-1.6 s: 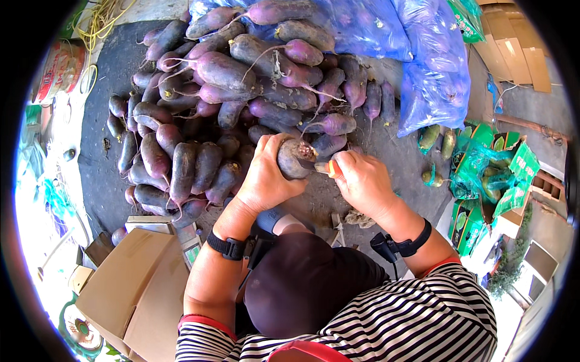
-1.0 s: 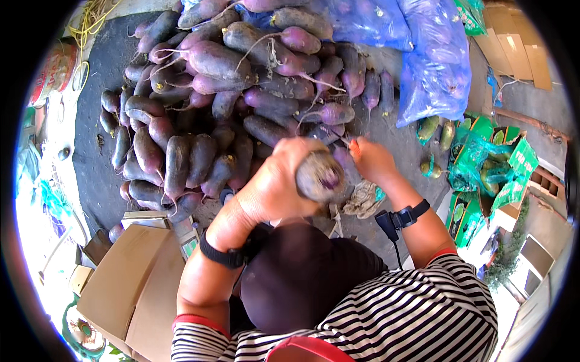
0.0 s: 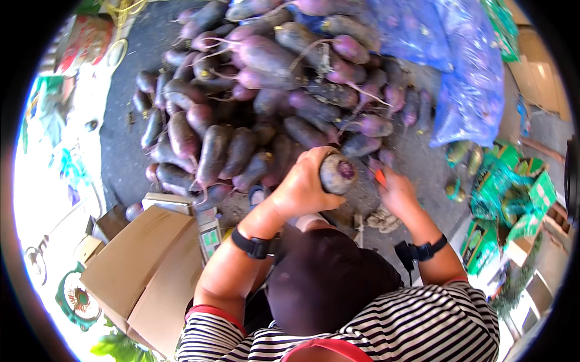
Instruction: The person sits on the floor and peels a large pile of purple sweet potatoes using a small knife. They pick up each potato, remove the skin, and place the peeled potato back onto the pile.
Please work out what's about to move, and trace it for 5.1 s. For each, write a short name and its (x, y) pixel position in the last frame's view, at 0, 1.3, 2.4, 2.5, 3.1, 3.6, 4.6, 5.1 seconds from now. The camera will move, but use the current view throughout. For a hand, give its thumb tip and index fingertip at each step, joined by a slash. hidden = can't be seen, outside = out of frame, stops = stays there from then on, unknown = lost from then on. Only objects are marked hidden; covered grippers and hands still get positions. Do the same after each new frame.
small knife with orange handle: (378, 174) (370, 174) (365, 171) (363, 171) (364, 181) (348, 154) (352, 163) (350, 168)
purple root vegetable with rough crown: (336, 173) (293, 132) (293, 132) (293, 132) (293, 132) hidden hidden hidden
plump purple root vegetable: (267, 58) (284, 88) (284, 122) (268, 112) (223, 93) (223, 93) hidden hidden
thick purple root vegetable: hidden hidden hidden hidden (283, 88) (316, 140) (302, 130) (302, 130)
long grey-purple root vegetable: (311, 49) (311, 49) (311, 49) (311, 49) (311, 49) (311, 49) (311, 49) (260, 92)
left hand: (339, 193)/(332, 149) (284, 107)/(271, 73) (279, 139)/(274, 95) (263, 126)/(260, 85) (285, 102)/(274, 77) (328, 160)/(321, 121) (265, 126)/(236, 118) (280, 104)/(250, 91)
right hand: (377, 182)/(383, 175) (358, 178)/(363, 171) (366, 175)/(374, 177) (364, 177)/(373, 180) (357, 184)/(364, 181) (353, 161)/(360, 153) (352, 172)/(360, 166) (343, 175)/(350, 170)

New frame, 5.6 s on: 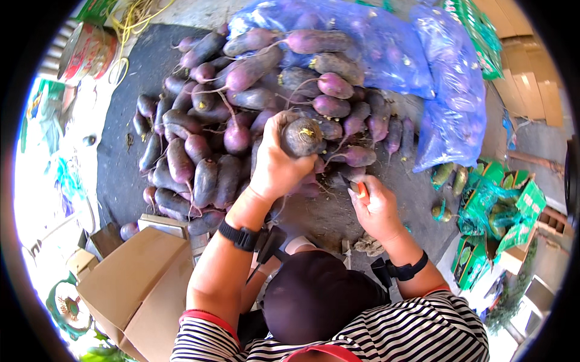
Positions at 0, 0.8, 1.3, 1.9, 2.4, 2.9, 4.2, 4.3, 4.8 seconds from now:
small knife with orange handle: (356, 187) (392, 180) (371, 179) (360, 191) (363, 204) (358, 207) (427, 215) (434, 211) (402, 215)
long grey-purple root vegetable: (302, 138) (342, 183) (337, 191) (257, 162) (253, 166) stops
dark root vegetable with yellow crown: (204, 97) (204, 97) (204, 97) (204, 97) (201, 100) (186, 105) (416, 263) (414, 271) (396, 288)
left hand: (312, 154)/(294, 116) (342, 210)/(350, 163) (337, 214)/(347, 173) (264, 164)/(232, 137) (210, 118)/(193, 102) (196, 111)/(171, 101) (408, 270)/(435, 244) (406, 278)/(431, 254) (394, 287)/(425, 271)
right hand: (352, 195)/(357, 184) (390, 187)/(397, 185) (379, 183)/(384, 180) (361, 200)/(367, 196) (355, 209)/(362, 202) (348, 212)/(353, 204) (429, 223)/(435, 220) (437, 212)/(437, 214) (398, 219)/(403, 215)

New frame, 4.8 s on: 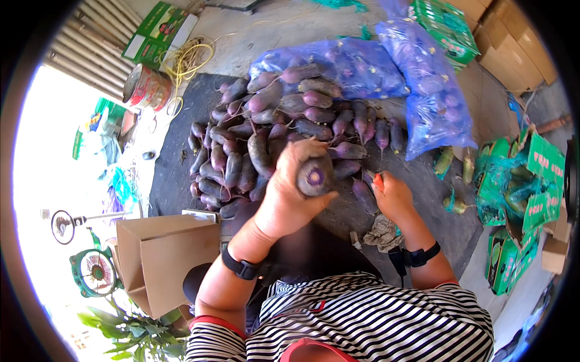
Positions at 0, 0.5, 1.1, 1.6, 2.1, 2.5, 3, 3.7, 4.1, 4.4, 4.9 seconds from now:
small knife with orange handle: (377, 180) (366, 198) (357, 208) (368, 219) (390, 214) (401, 220) (414, 227) (390, 183) (390, 186) (401, 191) (395, 204)
dark root vegetable with yellow crown: (314, 176) (219, 153) hidden hidden hidden hidden hidden hidden hidden hidden hidden
small purple root vegetable: (350, 151) (350, 151) (350, 151) (350, 151) (350, 151) (350, 151) (357, 152) (373, 172) (375, 178) (380, 181) (315, 147)
left hand: (331, 195)/(321, 149) (227, 163)/(215, 146) (246, 173)/(247, 157) (216, 194)/(212, 179) (226, 183)/(222, 171) (269, 154)/(266, 140) (357, 167)/(358, 149) (373, 182)/(372, 162) (375, 189)/(375, 174) (377, 192)/(381, 172) (329, 153)/(313, 139)
right hand: (373, 183)/(380, 181) (362, 205)/(369, 200) (352, 216)/(360, 211) (364, 228)/(370, 223) (384, 224)/(390, 222) (412, 245)/(417, 243) (406, 233)/(407, 235) (392, 188)/(398, 184) (393, 193)/(399, 187) (403, 199)/(407, 198) (391, 206)/(397, 207)

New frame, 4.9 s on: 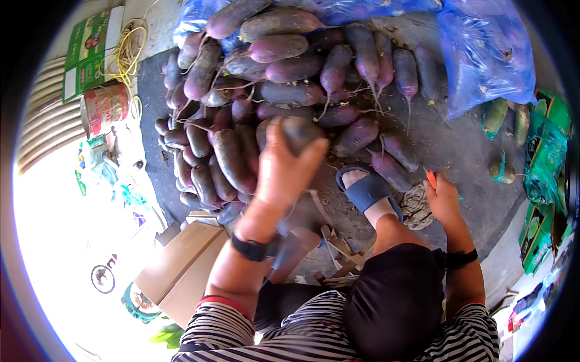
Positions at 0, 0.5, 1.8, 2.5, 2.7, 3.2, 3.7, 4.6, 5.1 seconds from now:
small knife with orange handle: (430, 177) (425, 175) (433, 158) (426, 174) (423, 168) (424, 179) (429, 149) (431, 170) (423, 172)
small purple root vegetable: (295, 136) (203, 143) hidden hidden hidden hidden hidden hidden hidden
dark purple root vegetable: (356, 137) (356, 137) (411, 139) (401, 151) (402, 155) (395, 159) (386, 171) (354, 180) (175, 157)
left hand: (321, 142)/(290, 118) (214, 147)/(189, 127) (409, 154)/(406, 119) (398, 166)/(393, 131) (397, 171)/(394, 135) (391, 171)/(389, 136) (387, 189)/(386, 155) (359, 198)/(355, 156) (188, 159)/(173, 154)
right hand: (425, 181)/(433, 181) (420, 179)/(428, 177) (443, 169)/(451, 161) (434, 184)/(443, 178) (434, 176)/(439, 171) (434, 189)/(441, 182) (433, 160)/(439, 158) (421, 178)/(428, 175) (415, 176)/(420, 171)

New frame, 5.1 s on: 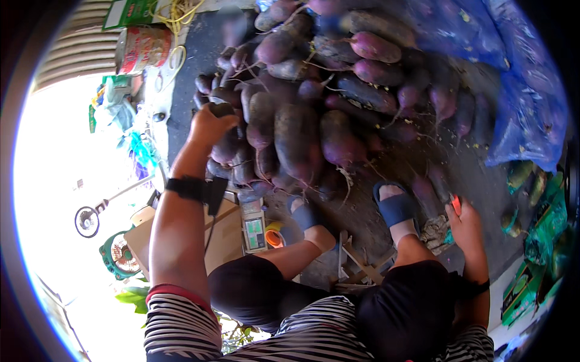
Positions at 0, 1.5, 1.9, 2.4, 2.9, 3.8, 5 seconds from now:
small knife with orange handle: (456, 205) (462, 198) (453, 198) (455, 203) (455, 205) (458, 200) (469, 202)
small grey-purple root vegetable: (440, 182) (450, 171) (441, 181) (415, 175) (194, 124) hidden hidden
slim purple root vegetable: (425, 195) (425, 195) (425, 195) (425, 195) (425, 195) (425, 195) (441, 211)
left hand: (235, 120)/(217, 110) (447, 186)/(450, 155) (438, 201)/(441, 171) (422, 203)/(412, 150) (210, 127)/(189, 125) (255, 144)/(246, 127) (443, 214)/(455, 191)
right hand: (449, 206)/(453, 204) (461, 203)/(467, 200) (458, 205)/(465, 203) (450, 204)/(455, 205) (448, 207)/(452, 204) (446, 201)/(454, 199) (468, 212)/(472, 214)

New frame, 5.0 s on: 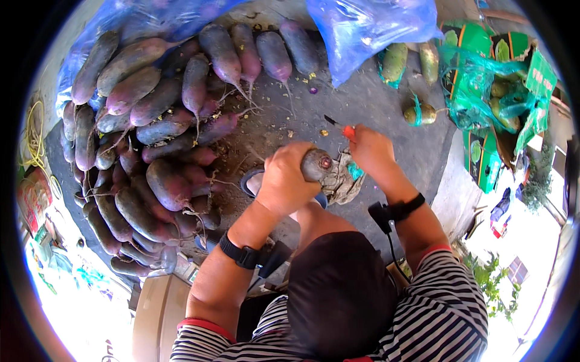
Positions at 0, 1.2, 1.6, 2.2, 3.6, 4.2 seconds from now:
small knife with orange handle: (345, 130) (342, 147) (322, 145) (275, 144) (323, 141) (313, 148)
slim purple root vegetable: (315, 165) (99, 199) hidden hidden hidden hidden
long purple root vegetable with tail: (84, 138) (84, 138) (84, 132) (116, 185) (79, 188) hidden
left hand: (310, 173)/(307, 142) (94, 206)/(99, 211) (96, 139)/(84, 137) (145, 198)/(114, 165) (98, 187)/(74, 172) (116, 166)/(106, 139)
right hand: (351, 140)/(358, 138) (335, 155)/(342, 149) (318, 154)/(322, 146) (261, 151)/(266, 137) (315, 148)/(324, 142) (307, 155)/(314, 148)

